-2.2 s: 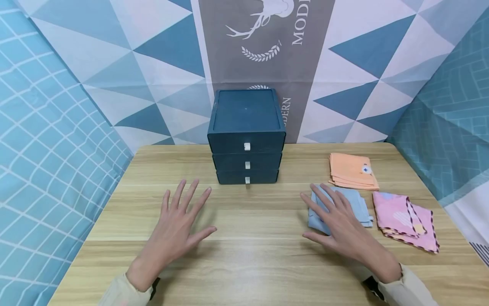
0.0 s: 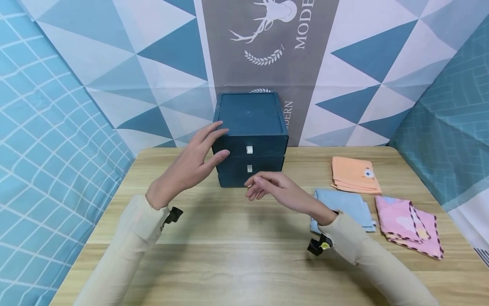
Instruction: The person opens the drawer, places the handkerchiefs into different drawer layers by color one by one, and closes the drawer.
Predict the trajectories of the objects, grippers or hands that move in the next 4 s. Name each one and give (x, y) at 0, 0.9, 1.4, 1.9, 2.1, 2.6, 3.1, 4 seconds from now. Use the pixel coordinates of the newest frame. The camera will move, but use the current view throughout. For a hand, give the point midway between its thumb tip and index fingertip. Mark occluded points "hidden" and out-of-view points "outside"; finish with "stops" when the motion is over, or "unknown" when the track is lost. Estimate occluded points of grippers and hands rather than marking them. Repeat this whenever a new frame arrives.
dark teal drawer with white pull tab: (250, 146) (250, 146) (251, 145) (252, 146) (253, 146) (253, 148) (254, 153) (254, 158)
left hand: (224, 141) (234, 128) stops
right hand: (246, 183) (236, 153) (236, 152) (244, 156) (245, 157) (246, 162) (247, 170) (248, 179)

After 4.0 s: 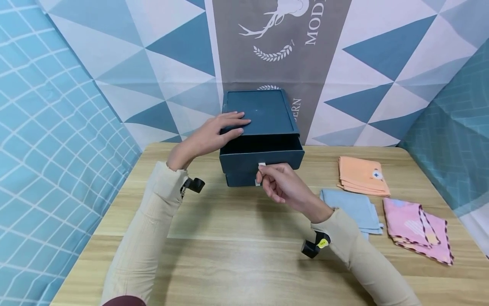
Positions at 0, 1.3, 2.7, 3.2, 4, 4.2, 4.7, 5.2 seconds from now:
dark teal drawer with white pull tab: (261, 156) (263, 162) stops
right hand: (255, 176) (258, 193) (254, 201) (274, 214) (322, 199) (331, 193) (348, 192) (361, 202)

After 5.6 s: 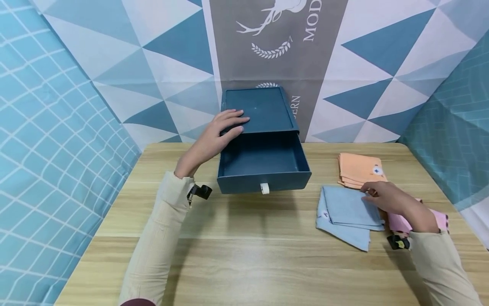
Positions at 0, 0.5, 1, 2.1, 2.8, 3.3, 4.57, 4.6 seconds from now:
light blue handkerchief: (348, 216) (349, 216) (348, 215) (339, 211) (338, 202) (328, 192) hidden hidden
right hand: (361, 198) (362, 195) (362, 187) (353, 192) (355, 190) (359, 184) (380, 171) (381, 171)

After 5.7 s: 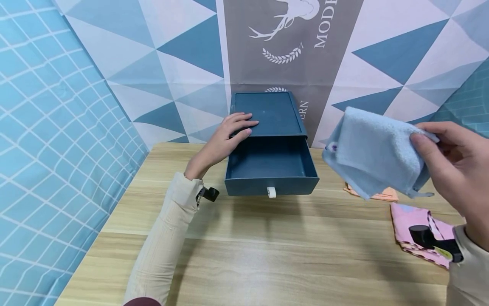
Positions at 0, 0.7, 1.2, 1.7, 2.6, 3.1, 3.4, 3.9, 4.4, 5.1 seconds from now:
light blue handkerchief: (377, 153) (353, 130) (316, 124) (285, 142) (277, 152) (269, 157) (268, 158) (267, 158) (262, 160) (270, 154)
right hand: (415, 133) (396, 104) (348, 100) (303, 120) (288, 135) (275, 145) (278, 148) (283, 151) (263, 160) (275, 161)

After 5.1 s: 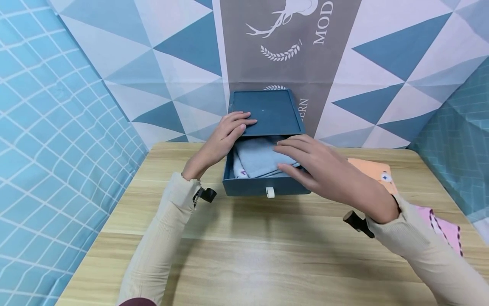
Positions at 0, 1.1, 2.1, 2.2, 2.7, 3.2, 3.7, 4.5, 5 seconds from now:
dark teal drawer with white pull tab: (270, 181) (270, 181) (270, 177) (269, 178) (269, 176) (267, 171) (268, 165) (266, 151) (266, 146)
right hand: (273, 161) (256, 200) (249, 192) (249, 191) (249, 191) (246, 184) (250, 180) (250, 161) (250, 155)

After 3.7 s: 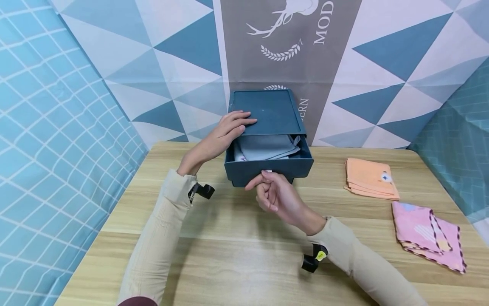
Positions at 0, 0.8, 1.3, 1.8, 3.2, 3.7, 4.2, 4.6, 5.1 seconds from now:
dark teal drawer with white pull tab: (268, 165) (267, 150) (267, 146) stops
dark teal drawer with white pull tab: hidden (242, 167) (242, 167) (242, 167) (242, 167) (263, 162) (262, 163) (263, 166) (262, 169)
right hand: (250, 180) (250, 161) (250, 155) (250, 153) (247, 170) (247, 171) (247, 174) (248, 177) (248, 182)

